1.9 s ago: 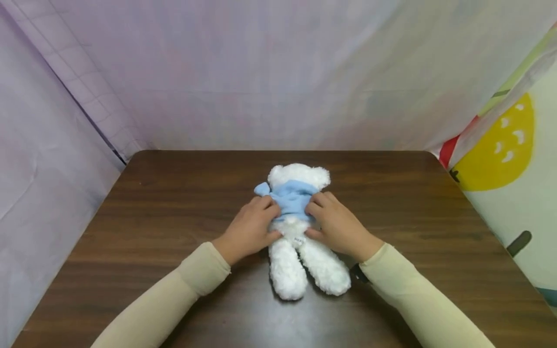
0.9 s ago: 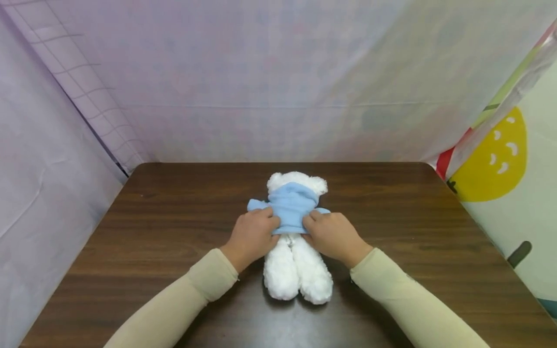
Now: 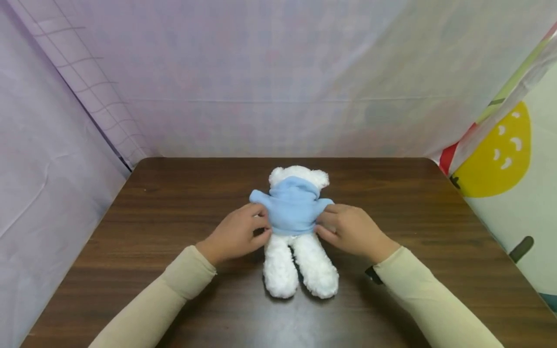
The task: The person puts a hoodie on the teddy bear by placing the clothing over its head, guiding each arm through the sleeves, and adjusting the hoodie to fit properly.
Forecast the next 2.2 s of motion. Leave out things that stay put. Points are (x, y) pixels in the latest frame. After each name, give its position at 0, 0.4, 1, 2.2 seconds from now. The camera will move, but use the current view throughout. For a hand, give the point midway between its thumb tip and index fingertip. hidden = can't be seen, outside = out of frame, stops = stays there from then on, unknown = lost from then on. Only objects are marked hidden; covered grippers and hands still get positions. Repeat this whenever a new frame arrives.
white teddy bear: (294, 235) (299, 234) (297, 220) (305, 228)
light blue toy hoodie: (292, 208) (298, 206) (292, 189) (292, 195)
left hand: (278, 231) (301, 221) (294, 211) (284, 200)
right hand: (325, 225) (333, 219) (324, 202) (334, 203)

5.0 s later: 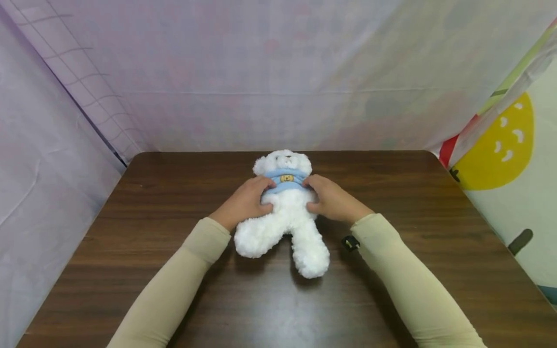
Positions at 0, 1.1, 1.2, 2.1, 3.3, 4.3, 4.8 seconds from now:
light blue toy hoodie: (286, 180) (289, 193) (289, 193) (290, 193) (290, 196) (292, 199) (298, 196)
left hand: (282, 195) (277, 206) (278, 208) (279, 211) (285, 211) (287, 205) (304, 206)
right hand: (312, 194) (319, 203) (316, 203) (317, 206) (317, 199) (318, 189) (317, 190)

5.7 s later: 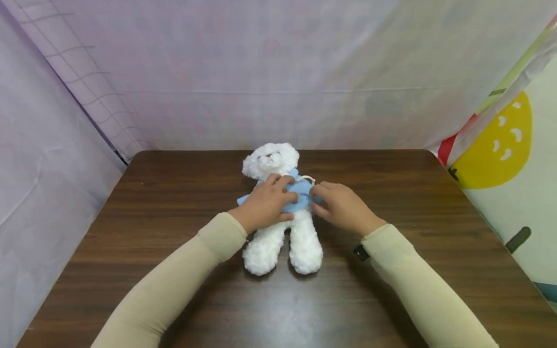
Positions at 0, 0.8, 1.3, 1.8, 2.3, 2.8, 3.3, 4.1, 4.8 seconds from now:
right hand: (318, 200) (329, 202) (323, 193) (318, 198) (320, 198) (322, 198) (325, 187) (333, 191) (328, 198)

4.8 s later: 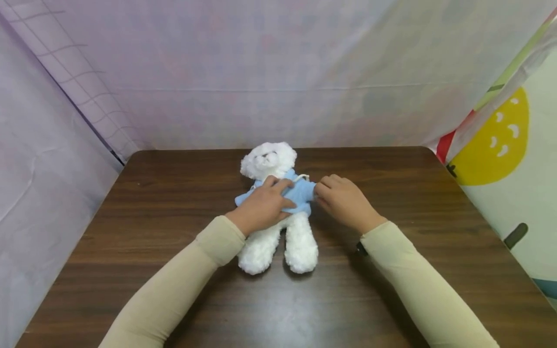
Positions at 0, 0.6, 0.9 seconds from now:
right hand: (324, 197) (340, 186) (337, 189)

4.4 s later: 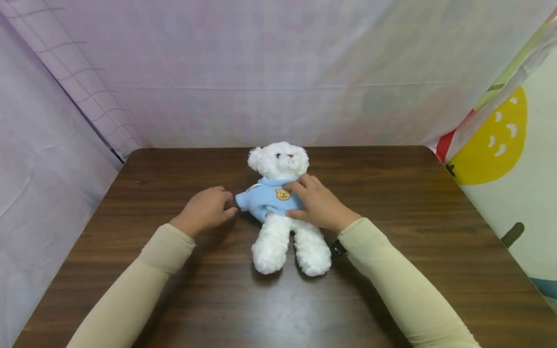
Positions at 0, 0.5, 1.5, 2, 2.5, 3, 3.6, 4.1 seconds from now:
left hand: (244, 208) (266, 205) (266, 202) (268, 204) (253, 188) (254, 191) (256, 192) (250, 191)
right hand: (292, 200) (294, 200) (295, 201) (293, 200) (293, 201) (294, 200) (295, 198) (312, 203)

